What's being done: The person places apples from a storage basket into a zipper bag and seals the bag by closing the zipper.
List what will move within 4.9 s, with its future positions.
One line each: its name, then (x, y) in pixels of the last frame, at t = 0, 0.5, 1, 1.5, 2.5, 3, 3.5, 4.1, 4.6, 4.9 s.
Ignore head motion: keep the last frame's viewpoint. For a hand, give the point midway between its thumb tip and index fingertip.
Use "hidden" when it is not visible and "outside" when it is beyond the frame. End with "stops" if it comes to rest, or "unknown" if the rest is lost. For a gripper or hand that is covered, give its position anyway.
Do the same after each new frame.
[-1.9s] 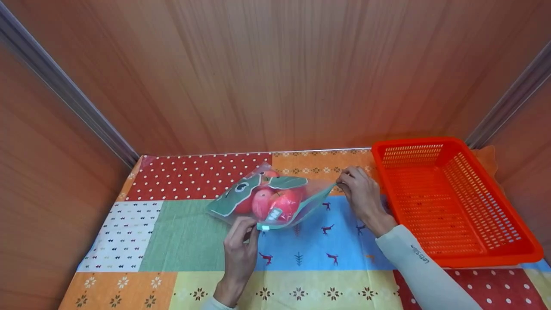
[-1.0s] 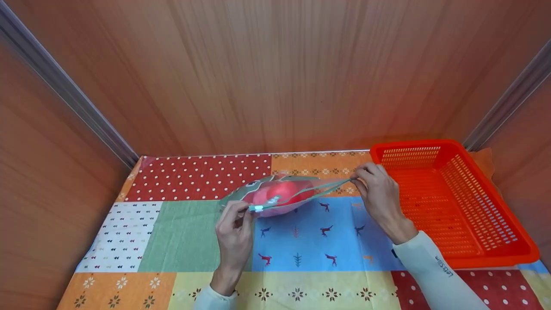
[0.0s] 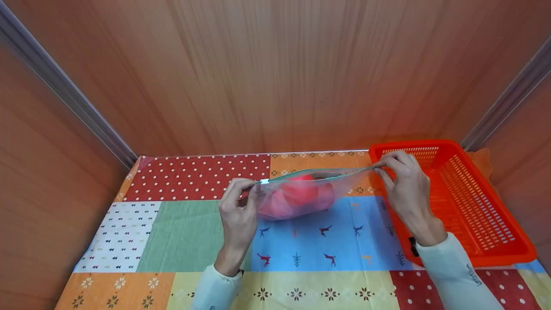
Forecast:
clear dinosaur-print zipper bag of apples: (303, 192) (311, 190) (320, 189) (329, 188) (330, 188) (329, 190) (329, 190) (327, 190) (333, 189) (334, 189)
left hand: (257, 186) (260, 179) (265, 173) (271, 166) (273, 166) (273, 167) (270, 167) stops
right hand: (371, 170) (383, 161) (396, 153) (408, 146) (408, 143) (406, 145) (406, 146) (331, 166) (274, 165) (267, 164)

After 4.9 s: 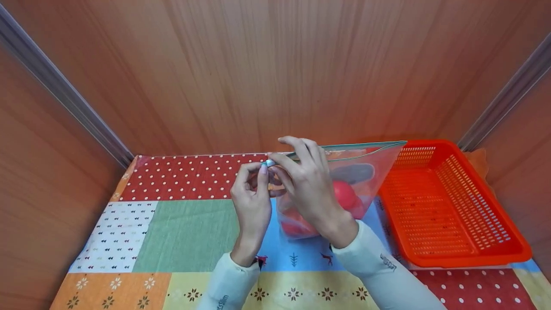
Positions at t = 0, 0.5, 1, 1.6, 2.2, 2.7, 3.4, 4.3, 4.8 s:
right hand: (265, 163) (267, 162) (275, 159) (290, 158) (309, 157) (326, 156) (349, 154) (370, 153) (381, 152)

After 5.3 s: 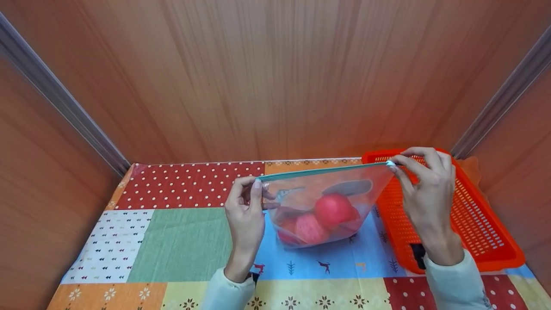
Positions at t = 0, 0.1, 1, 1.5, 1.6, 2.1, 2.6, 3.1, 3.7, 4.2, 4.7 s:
clear dinosaur-print zipper bag of apples: (322, 202) (322, 203) (327, 226) (326, 250) (325, 254) (318, 264) (317, 269) (316, 272) stops
left hand: (258, 182) (258, 182) (261, 200) (264, 217) (266, 221) (274, 240) (278, 263) (273, 271) (270, 240) (271, 231) (270, 232)
right hand: (388, 162) (391, 162) (390, 199) (373, 230) (369, 236) (357, 258) (355, 277) (361, 279) (349, 250) (346, 238) (345, 241)

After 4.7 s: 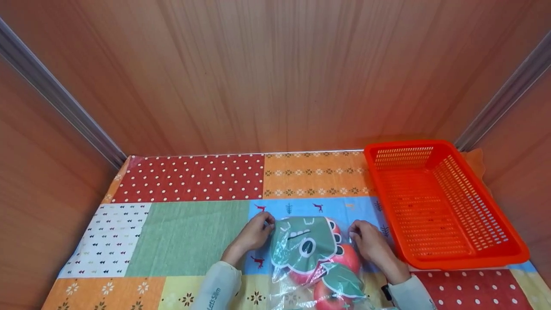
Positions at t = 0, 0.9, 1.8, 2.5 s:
clear dinosaur-print zipper bag of apples: (316, 270) (312, 254) (312, 228) (312, 228)
left hand: (270, 226) (264, 202) (263, 174) (264, 176)
right hand: (346, 235) (346, 207) (341, 178) (337, 178)

